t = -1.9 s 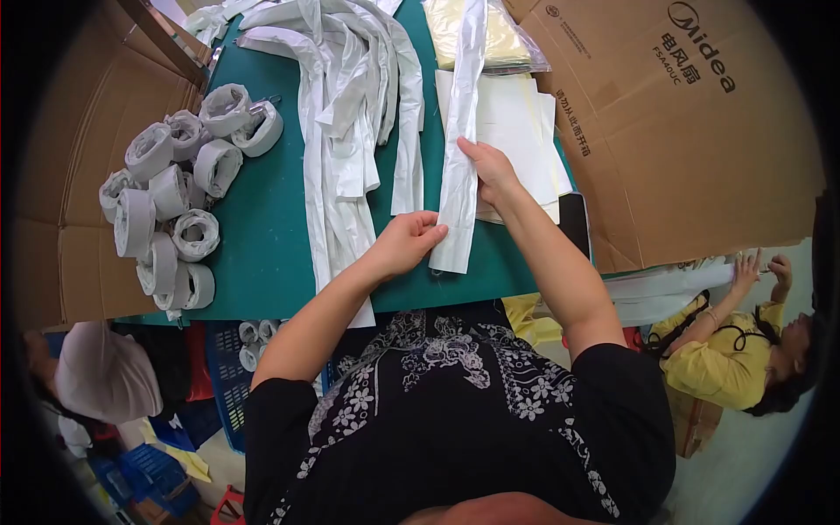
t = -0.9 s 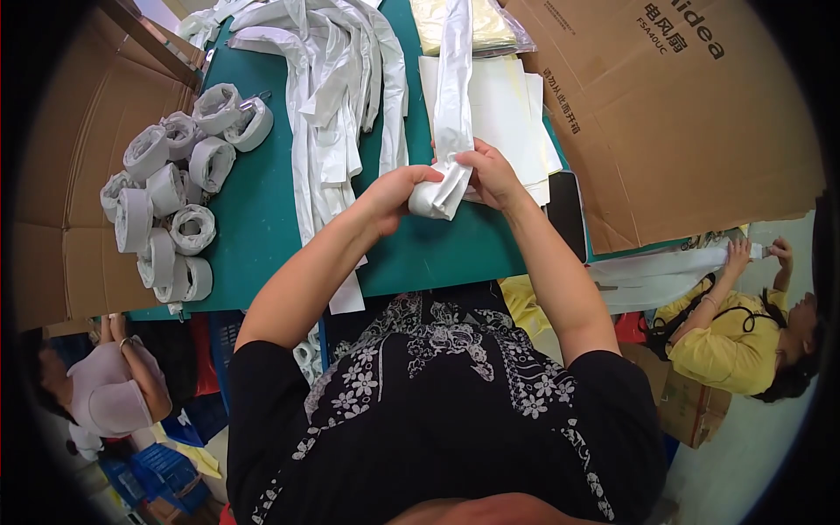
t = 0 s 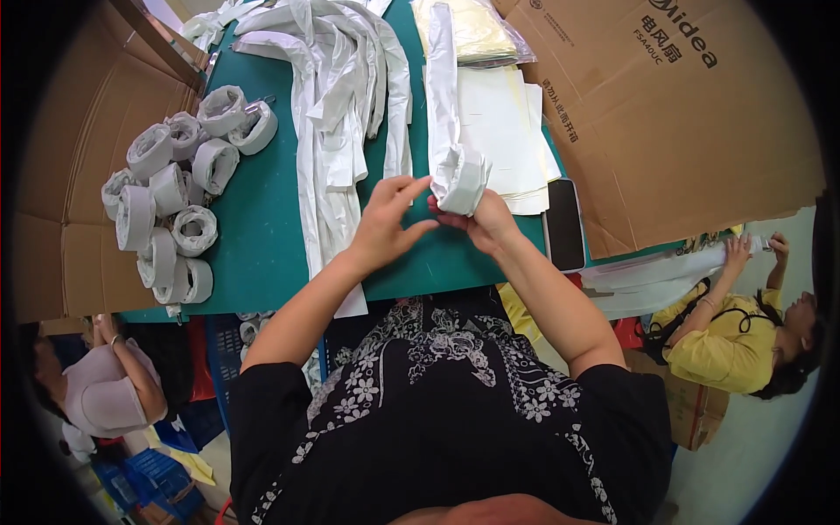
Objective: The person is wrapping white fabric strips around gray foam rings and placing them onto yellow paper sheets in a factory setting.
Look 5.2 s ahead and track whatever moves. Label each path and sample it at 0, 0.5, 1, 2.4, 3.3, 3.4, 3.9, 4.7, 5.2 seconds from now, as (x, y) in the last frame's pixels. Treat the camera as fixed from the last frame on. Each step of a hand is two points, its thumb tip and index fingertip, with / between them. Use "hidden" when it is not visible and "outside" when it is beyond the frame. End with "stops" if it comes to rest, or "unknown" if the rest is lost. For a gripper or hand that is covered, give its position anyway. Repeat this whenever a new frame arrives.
white paper-wrapped strap with metal clasp: (457, 175) (454, 203) (445, 189) (452, 221) (448, 224) (454, 219) (464, 204) (595, 170) (564, 141)
left hand: (428, 215)/(430, 185) (452, 246)/(446, 231) (445, 232)/(440, 185) (433, 255)/(438, 227) (440, 248)/(440, 238) (437, 235)/(448, 231) (475, 244)/(460, 233) (505, 191)/(497, 181) (505, 190)/(498, 180)
right hand: (452, 184)/(438, 183) (463, 195)/(451, 162) (448, 193)/(429, 191) (443, 201)/(417, 195) (447, 216)/(433, 188) (454, 215)/(439, 198) (477, 226)/(469, 229) (626, 191)/(610, 171) (596, 154)/(580, 140)

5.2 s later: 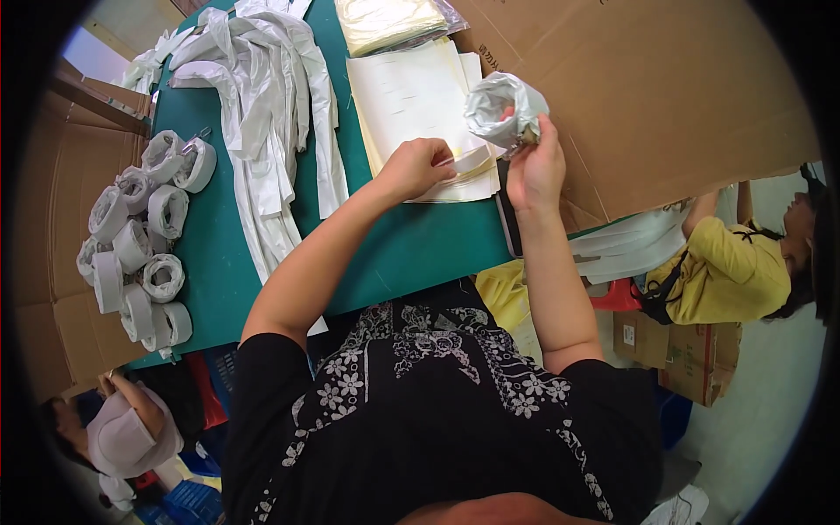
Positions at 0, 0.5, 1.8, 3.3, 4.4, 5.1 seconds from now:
white paper-wrapped strap with metal clasp: (505, 110) (474, 107) (396, 162) (321, 169) (387, 234) (385, 217)
white sticker sheet with yellow backing: (415, 109) (415, 109) (457, 136) (480, 197) stops
small white adhesive strip: (469, 161) (463, 157) (385, 187) (360, 152) (382, 224) (373, 215)
left hand: (452, 175)/(443, 165) (454, 183)/(450, 174) (387, 192)/(372, 208) (332, 221)/(346, 164) (364, 235)/(374, 223) (362, 239)/(367, 220)
right hand: (546, 119)/(524, 106) (503, 102)/(485, 98) (411, 189)/(414, 175) (341, 221)/(344, 193) (387, 229)/(381, 226) (372, 197)/(373, 209)

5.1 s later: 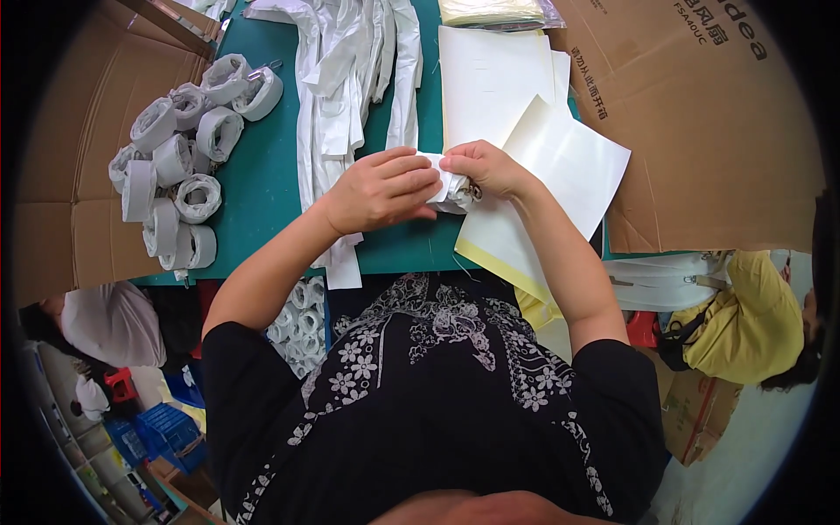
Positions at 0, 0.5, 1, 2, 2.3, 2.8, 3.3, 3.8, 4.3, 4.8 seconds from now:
white paper-wrapped strap with metal clasp: (450, 186) (457, 186) (210, 43) (193, 87) stops
white paper-wrapped strap with metal clasp: (407, 55) (407, 55) (407, 55) (407, 55) (401, 50) (407, 83) (397, 121) (389, 143) (398, 134) (400, 153)
white sticker sheet with yellow backing: (551, 190) (551, 190) (551, 190) (521, 61) stops
left hand: (424, 201)/(435, 183) (439, 185)/(438, 174) (198, 52)/(192, 55) (473, 29)/(456, 28) (417, 84)/(394, 83) (401, 154)/(405, 141) (412, 215)/(435, 210) (411, 245)/(429, 240) (437, 239)/(465, 234) (429, 246)/(441, 231)
right hand: (441, 164)/(438, 175) (450, 150)/(442, 161) (460, 166)/(449, 169) (508, 112)/(508, 91) (495, 80)/(500, 75) (411, 67)/(404, 79) (421, 94)/(409, 105) (412, 90)/(402, 103) (453, 82)/(412, 98) (422, 115)/(411, 121)

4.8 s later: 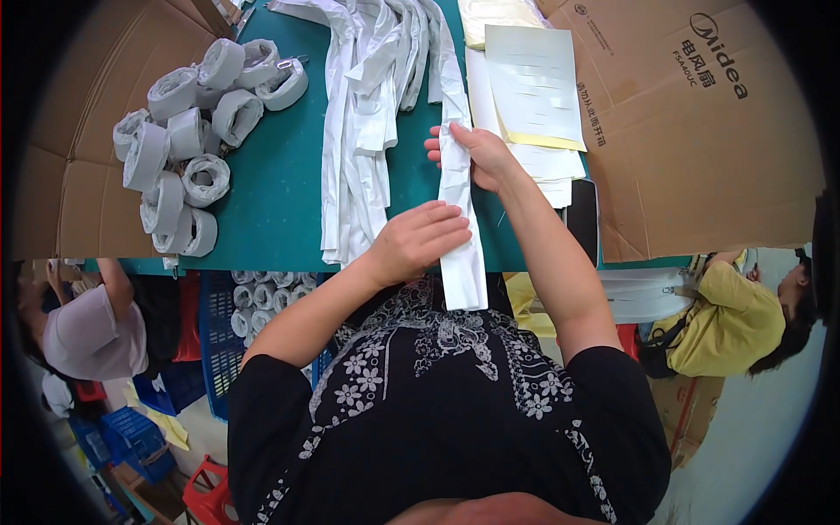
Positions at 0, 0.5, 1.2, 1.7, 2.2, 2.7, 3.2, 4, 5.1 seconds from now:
white paper-wrapped strap with metal clasp: (455, 151) (465, 168) (470, 158) (465, 108) (482, 65) (494, 45) (463, 44) (499, 130) (499, 183)
left hand: (453, 246)/(467, 232) (450, 210)/(468, 206) (448, 199)/(464, 197) (432, 222)/(450, 218) (433, 225)/(449, 219) (416, 247)/(434, 238) (434, 210)/(453, 197) (474, 223)/(483, 211) (463, 218)/(469, 192)
right hand: (449, 127)/(434, 132) (439, 147)/(425, 147) (457, 125)/(443, 131) (478, 5)/(467, 9) outside outside outside (482, 151)/(474, 147) (482, 188)/(467, 190)

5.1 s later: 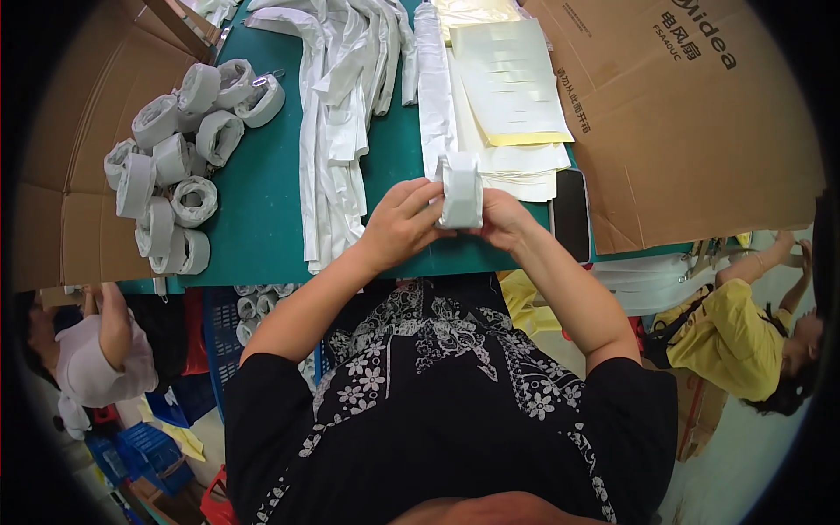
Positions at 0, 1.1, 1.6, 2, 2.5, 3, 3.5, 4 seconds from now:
white paper-wrapped strap with metal clasp: (458, 186) (460, 193) (440, 165) (450, 178) (438, 160) (578, 150) (623, 136) (605, 112)
white sticker sheet with yellow backing: (509, 81) (509, 81) (509, 81) (509, 81) (509, 81) (509, 81) (499, 90) (492, 88)
left hand: (440, 221)/(443, 194) (443, 230)/(450, 208) (430, 164)/(439, 180) (444, 164)/(448, 157) (430, 144)/(444, 140) (495, 119)/(490, 133) (546, 145)/(532, 134) (544, 132)/(536, 130)
right hand: (461, 188)/(447, 191) (462, 158)/(432, 155) (447, 176)/(435, 149) (462, 150)/(455, 132) (445, 196)/(459, 161) (587, 180)/(579, 158) (639, 164)/(629, 142) (622, 133)/(609, 115)

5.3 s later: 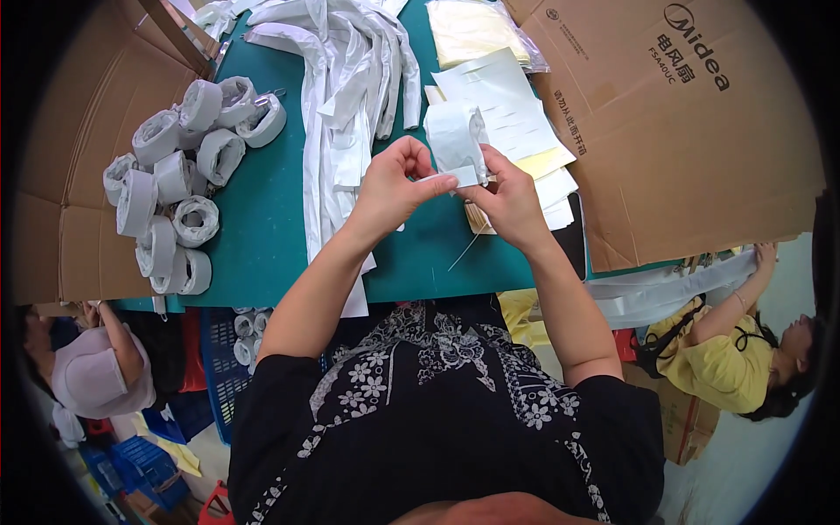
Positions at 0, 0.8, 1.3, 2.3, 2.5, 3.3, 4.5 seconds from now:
white paper-wrapped strap with metal clasp: (457, 142) (466, 140) (412, 159) (430, 173) (429, 199) (436, 253) (374, 218)
small white adhesive strip: (453, 177) (450, 170) (413, 162) (439, 160) (444, 191) (435, 254) hidden
left hand: (452, 182)/(425, 171) (446, 179)/(434, 156) (423, 224)/(433, 176) (432, 195)/(424, 178) (438, 230)/(434, 207) (418, 269)/(437, 239) (352, 207)/(356, 185)
right hand: (462, 185)/(461, 152) (462, 177)/(460, 157) (429, 215)/(455, 158) (437, 202)/(449, 186) (440, 212)/(450, 200) (441, 244)/(440, 245) (411, 188)/(395, 191)

